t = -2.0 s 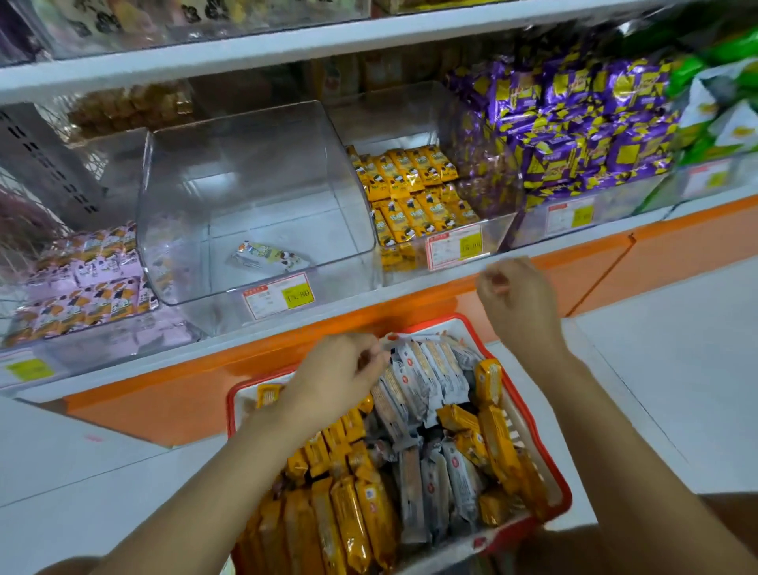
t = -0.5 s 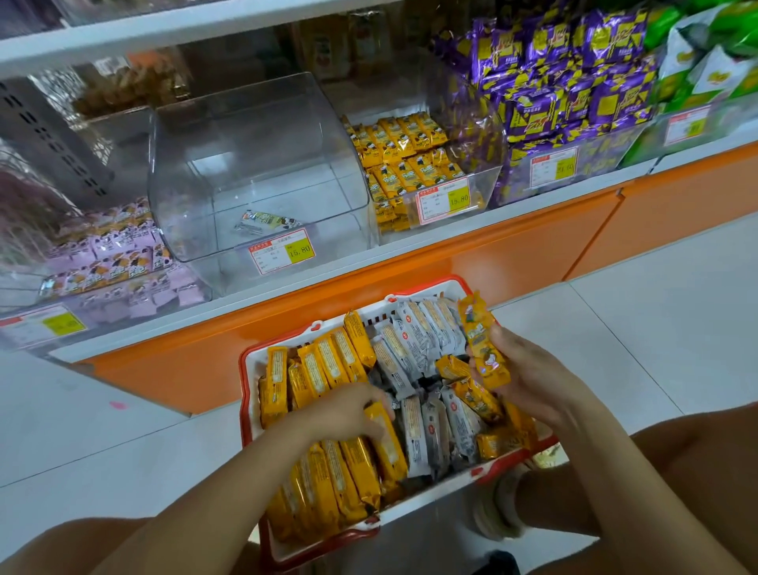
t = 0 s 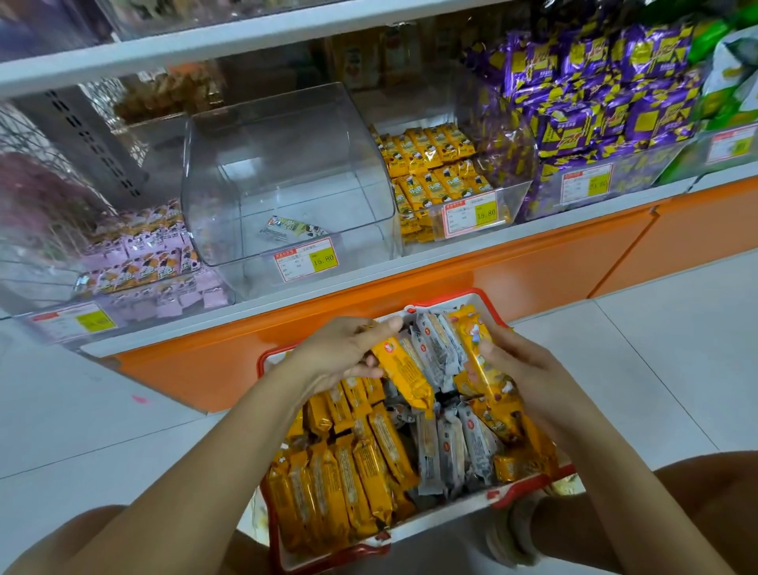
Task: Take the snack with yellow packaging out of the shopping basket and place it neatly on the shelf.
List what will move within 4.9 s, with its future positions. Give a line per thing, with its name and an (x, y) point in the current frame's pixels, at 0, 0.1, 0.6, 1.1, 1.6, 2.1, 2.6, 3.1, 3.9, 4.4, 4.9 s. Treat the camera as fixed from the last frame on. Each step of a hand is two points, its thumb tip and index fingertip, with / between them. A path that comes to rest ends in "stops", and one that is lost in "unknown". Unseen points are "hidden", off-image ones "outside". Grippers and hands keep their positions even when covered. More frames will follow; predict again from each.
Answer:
yellow snack packets: (477, 350) (462, 349) (463, 318) (417, 298) (465, 123) (459, 166) (457, 176) (457, 176) (457, 176) (457, 176) hidden
yellow snack packet: (403, 371) (415, 359) (421, 339) (397, 315) (454, 134) hidden hidden hidden hidden hidden hidden
bunch of yellow snack packets: hidden hidden hidden hidden hidden hidden hidden (328, 383) (351, 374) (363, 310) (433, 127)
left hand: (400, 321)/(397, 333) (409, 324)/(405, 329) (413, 299)/(410, 310) (412, 283)/(396, 319) (339, 235)/(335, 217) (337, 246)/(333, 219) (339, 264)/(346, 261) (296, 407)/(288, 403) (311, 341)/(307, 329) (344, 275)/(338, 309) (315, 214)/(312, 209)
right hand: (478, 342)/(473, 309) (464, 331)/(457, 302) (466, 296)/(454, 284) (394, 360)/(408, 287) (454, 161)/(486, 114) (467, 178)/(473, 155) (456, 180)/(458, 190) (331, 401)/(346, 350) (346, 360)/(332, 370) (367, 292)/(375, 279) (428, 148)/(444, 109)

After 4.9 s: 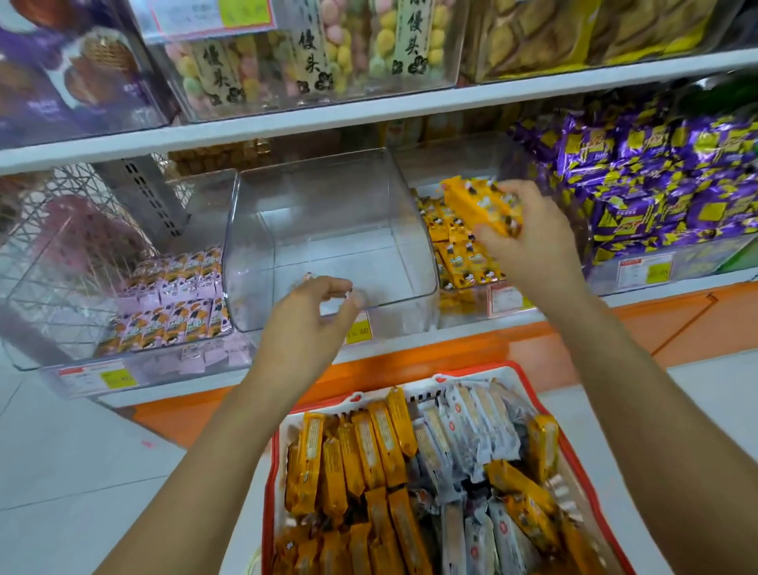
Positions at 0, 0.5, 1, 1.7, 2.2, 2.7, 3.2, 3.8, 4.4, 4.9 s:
bunch of yellow snack packets: (483, 206) (436, 202) (445, 206) stops
bunch of yellow snack packets: hidden hidden hidden (363, 565) (365, 555) (387, 536) (416, 494) (441, 453) (412, 370) (491, 192)
left hand: (356, 291)/(352, 282) (376, 313)/(370, 292) (359, 334)/(344, 357) (337, 557)/(324, 531) (339, 541)/(321, 529) (386, 502)/(352, 532) (359, 443)/(366, 439) (385, 429)/(410, 415) (414, 359)/(428, 358) (340, 313)/(345, 301)
right hand: (478, 229)/(497, 189) (438, 204)/(443, 189) (453, 225)/(458, 254) outside/(382, 507) outside/(388, 507) (364, 573)/(413, 473) (412, 501)/(426, 454) (488, 428)/(470, 417) (387, 413)/(424, 345) (485, 214)/(508, 174)

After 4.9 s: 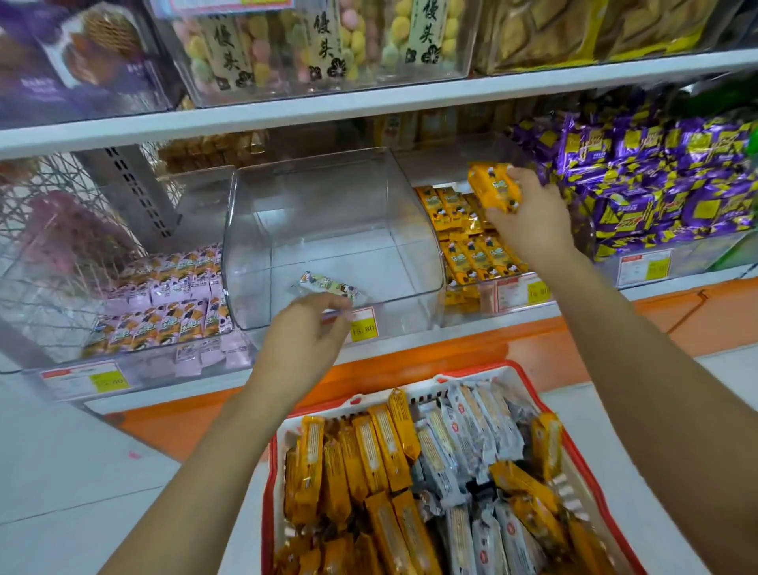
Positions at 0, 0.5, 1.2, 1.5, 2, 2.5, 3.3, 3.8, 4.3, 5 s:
bunch of yellow snack packets: (494, 188) (470, 197) (462, 192) (471, 198) stops
bunch of yellow snack packets: hidden hidden hidden (394, 562) (371, 569) (403, 553) (430, 411) (435, 353) (484, 228) (463, 249)
left hand: (345, 309)/(350, 298) (348, 315)/(354, 301) (344, 316)/(346, 295) (340, 419)/(328, 436) outside (380, 487)/(358, 436) (411, 381)/(423, 387) (404, 332)/(424, 336) (339, 304)/(344, 293) (335, 329)/(343, 337)
right hand: (489, 210)/(510, 171) (444, 223)/(470, 185) (445, 216)/(467, 186) (438, 321)/(452, 337) outside/(412, 492) (407, 529)/(387, 499) (431, 427)/(460, 332) (444, 387)/(448, 308) (473, 246)/(510, 219) (475, 242)/(475, 260)

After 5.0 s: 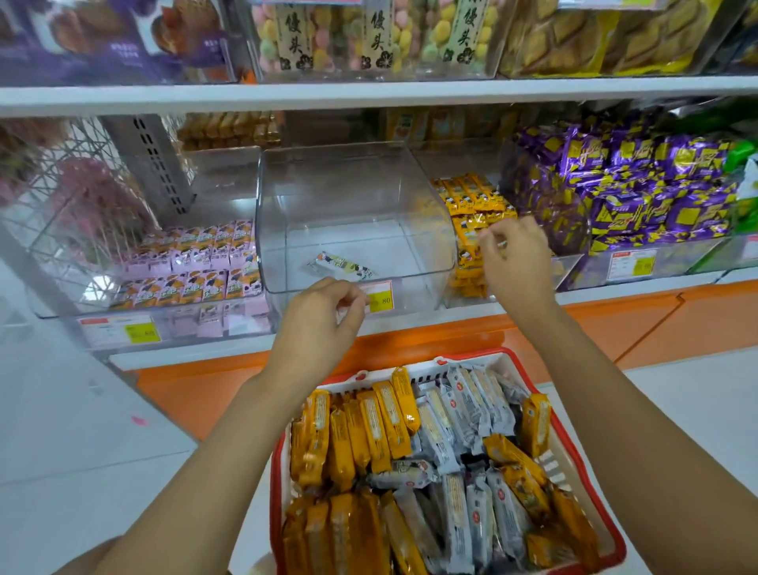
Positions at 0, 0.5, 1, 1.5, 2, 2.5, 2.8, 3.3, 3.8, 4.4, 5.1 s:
bunch of yellow snack packets: (349, 531) (349, 531) (339, 551) (341, 537) (399, 495) (418, 452) (434, 395) (458, 266) (498, 232) stops
left hand: (360, 294)/(366, 303) (285, 510)/(268, 528) (279, 508)/(273, 524) (309, 497)/(287, 502) (388, 447)/(385, 430) (406, 417)/(388, 411) (419, 362)/(418, 375) (409, 253)/(405, 288) (369, 288)/(373, 283) (361, 373)/(346, 394) (291, 508)/(276, 519)
right hand: (487, 228)/(485, 245) (310, 563)/(330, 476) outside/(364, 471) outside/(357, 481) (408, 467)/(360, 467) (425, 435)/(378, 431) (444, 376)/(405, 378) (454, 303)/(468, 247) (488, 242)/(516, 252) (432, 346)/(439, 359) outside/(355, 479)

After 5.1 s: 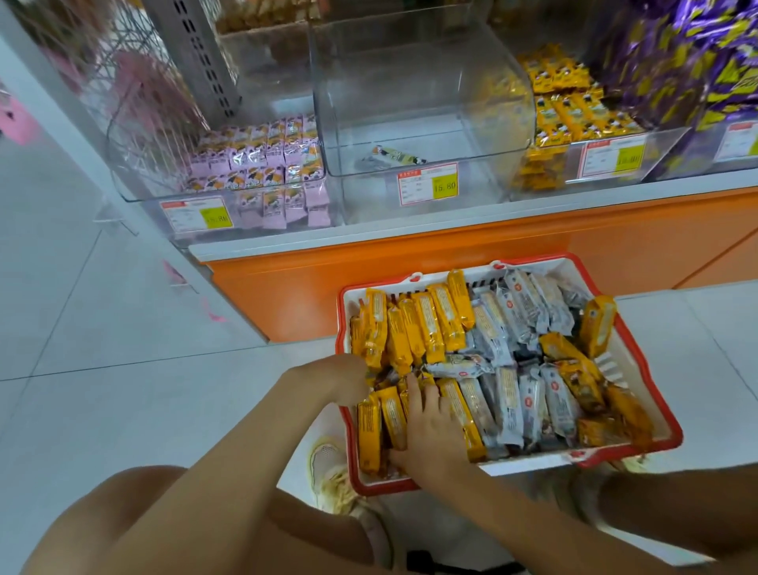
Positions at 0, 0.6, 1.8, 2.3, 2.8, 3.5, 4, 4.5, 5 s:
bunch of yellow snack packets: (391, 417) (460, 364) (498, 320) (504, 282) (679, 56) (621, 106) (639, 102) stops
bunch of yellow snack packets: hidden hidden hidden hidden hidden hidden (425, 410) (425, 410) (401, 406)
left hand: (356, 384)/(345, 389) (449, 344)/(437, 324) (477, 293)/(469, 310) (493, 273)/(485, 285) (452, 160)/(449, 146) (450, 183)/(439, 146) (441, 211)/(442, 201) (360, 362)/(341, 373) (352, 388)/(344, 396)
right hand: (383, 442)/(413, 364) (468, 356)/(430, 344) (525, 296)/(505, 288) (482, 335)/(491, 278) (649, 97)/(697, 37) (625, 108)/(624, 100) (620, 112)/(614, 126) (405, 377)/(425, 341) (402, 423)/(429, 354)

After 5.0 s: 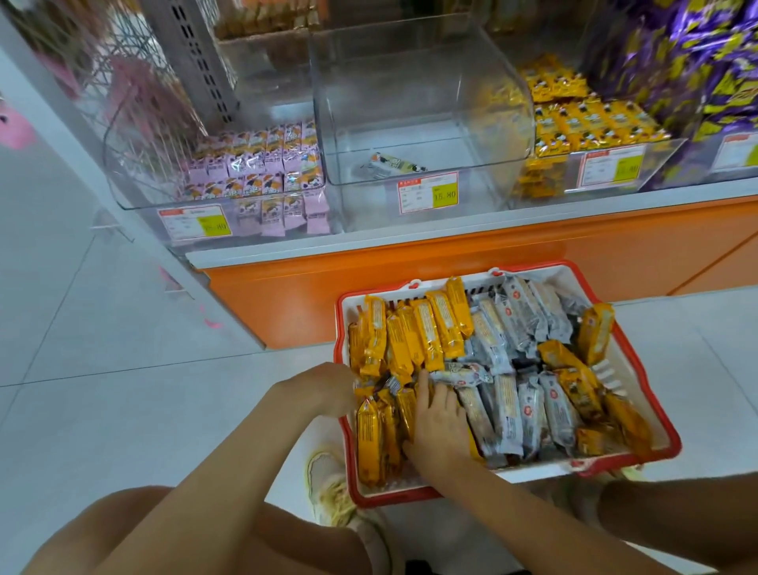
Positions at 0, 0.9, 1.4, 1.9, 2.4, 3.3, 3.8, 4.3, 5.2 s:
bunch of yellow snack packets: (400, 415) (448, 331) (465, 311) (466, 300) (518, 200) (562, 57) (578, 55) (589, 53) (589, 53)
bunch of yellow snack packets: hidden hidden hidden hidden hidden (429, 330) (429, 330) (429, 330) (410, 332)
left hand: (351, 397)/(342, 406) (453, 312)/(456, 315) (440, 284)/(452, 285) (446, 280)/(466, 280) (480, 213)/(487, 195) (439, 189)/(436, 188) (435, 192)/(431, 185) (430, 222)/(426, 237) (353, 375)/(337, 380)
right hand: (400, 431)/(428, 363) (446, 348)/(461, 290) (495, 315)/(498, 276) (476, 317)/(500, 252) (499, 239)/(542, 167) (564, 61)/(578, 72) (601, 59)/(600, 59) (518, 150)/(532, 172) (414, 337)/(441, 296)

